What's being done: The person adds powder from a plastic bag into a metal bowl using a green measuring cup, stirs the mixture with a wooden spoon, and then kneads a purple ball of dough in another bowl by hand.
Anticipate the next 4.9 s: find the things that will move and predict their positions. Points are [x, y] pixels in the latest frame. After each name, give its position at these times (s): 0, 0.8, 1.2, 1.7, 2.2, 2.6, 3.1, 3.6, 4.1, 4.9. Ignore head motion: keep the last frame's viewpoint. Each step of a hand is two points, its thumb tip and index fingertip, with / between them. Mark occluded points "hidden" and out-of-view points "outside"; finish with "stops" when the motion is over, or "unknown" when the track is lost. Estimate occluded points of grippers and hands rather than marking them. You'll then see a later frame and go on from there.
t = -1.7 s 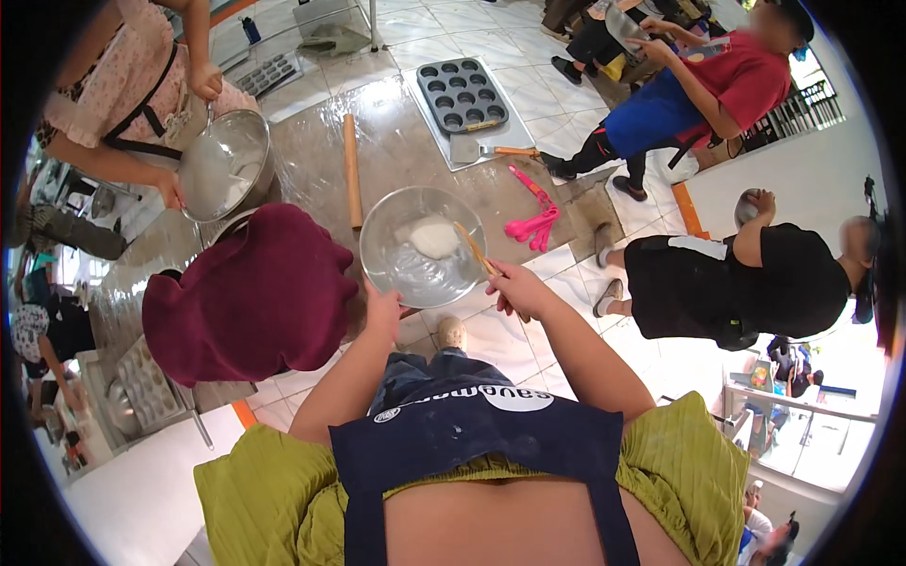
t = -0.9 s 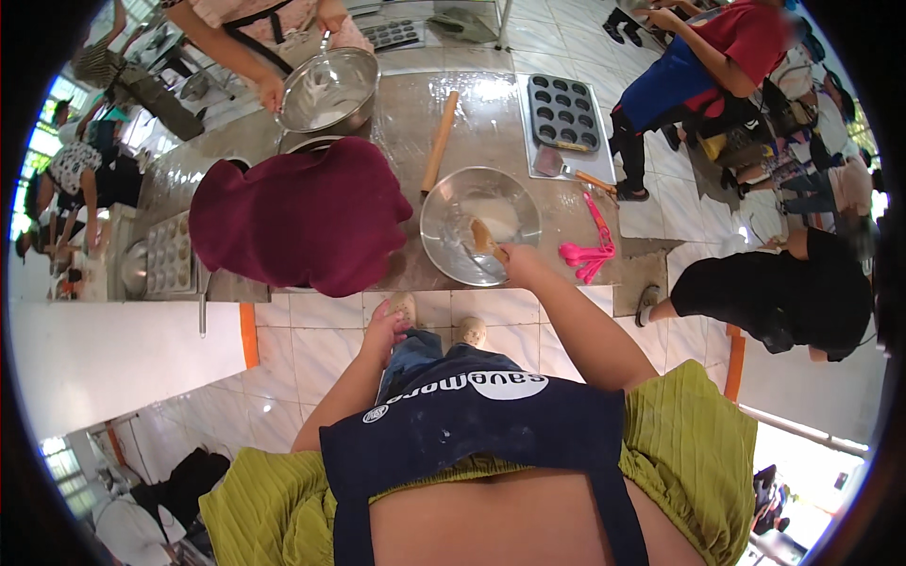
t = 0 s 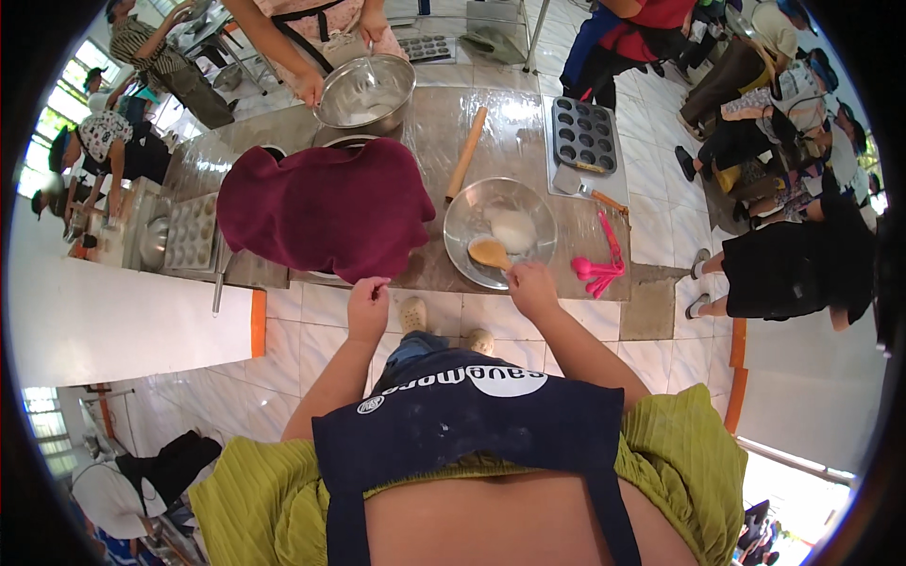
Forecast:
maroon towel: [327, 208] [330, 211] [284, 207] [276, 186] [186, 191] [156, 185] [149, 179] [185, 109] [249, 159] [245, 163]
purple dough ball: hidden hidden hidden [335, 213] [335, 213] [335, 213] [335, 213] [344, 210] [358, 217] [339, 205]
left hand: [385, 286]/[385, 276] [342, 258]/[347, 241] [297, 223]/[291, 180] [236, 186]/[246, 158] [115, 164]/[124, 138] [74, 164]/[81, 150] [70, 123]/[74, 112] [122, 75]/[128, 61] [212, 180]/[214, 169] [300, 226]/[307, 209]
right hand: [507, 276]/[512, 268] [428, 213]/[431, 215] [298, 213]/[321, 183] [256, 144]/[277, 122] [222, 154]/[236, 126] [232, 148]/[250, 122] [276, 144]/[291, 125] [356, 209]/[364, 192] [361, 241]/[360, 203] [356, 201]/[360, 198]

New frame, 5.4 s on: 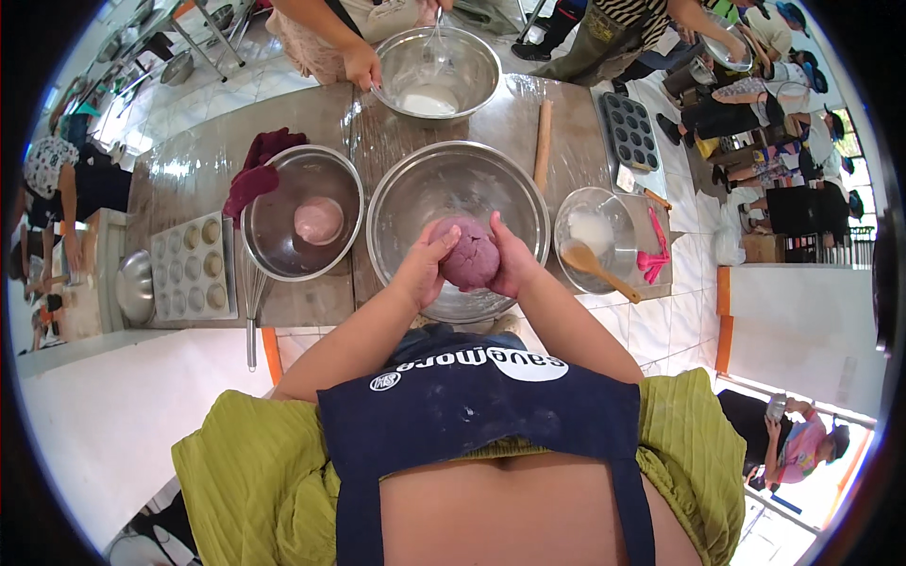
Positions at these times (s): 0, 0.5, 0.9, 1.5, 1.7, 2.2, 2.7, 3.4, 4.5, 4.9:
purple dough ball: [467, 253] [477, 203] [468, 249] [472, 263] [463, 250] [473, 278] [465, 262] [391, 317] [531, 299] [534, 267]
left hand: [455, 226]/[461, 217] [410, 171]/[447, 170] [451, 229]/[450, 207] [456, 240]/[459, 229] [440, 228]/[443, 216] [447, 233]/[467, 230] [431, 241]/[450, 234] [348, 261]/[413, 239] [455, 245]/[491, 211] [432, 248]/[487, 203]
right hand: [493, 212]/[450, 235] [490, 174]/[491, 175] [510, 205]/[477, 206] [481, 207]/[473, 216] [501, 204]/[488, 191] [490, 216]/[473, 231] [478, 229]/[479, 213] [389, 335]/[370, 285] [485, 268]/[458, 220] [488, 295]/[455, 247]

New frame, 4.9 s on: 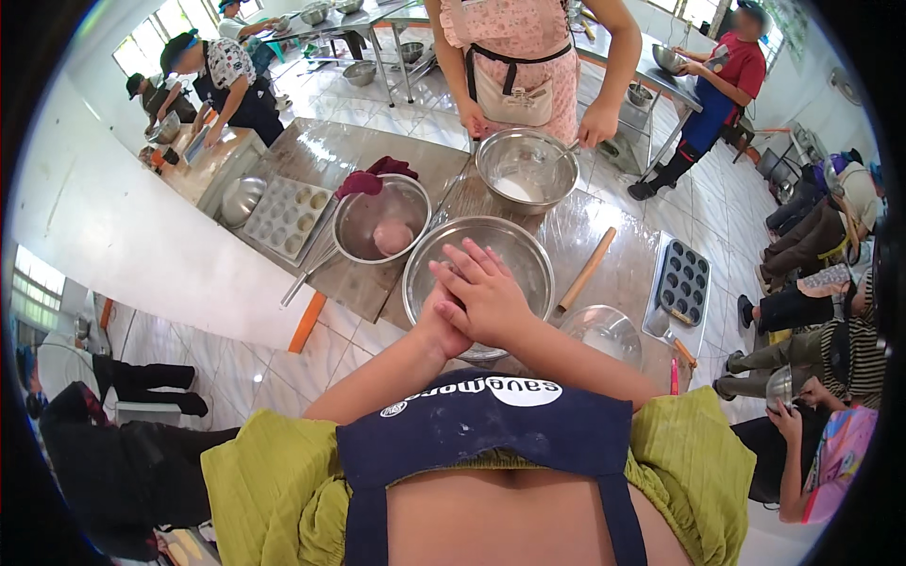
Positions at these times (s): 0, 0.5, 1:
purple dough ball: [487, 290] [508, 270] [491, 275]
left hand: [437, 258]/[489, 249] [478, 252]/[486, 233] [465, 238]/[490, 238]
right hand: [451, 300]/[444, 254] [531, 238]/[497, 237] [553, 236]/[529, 223]

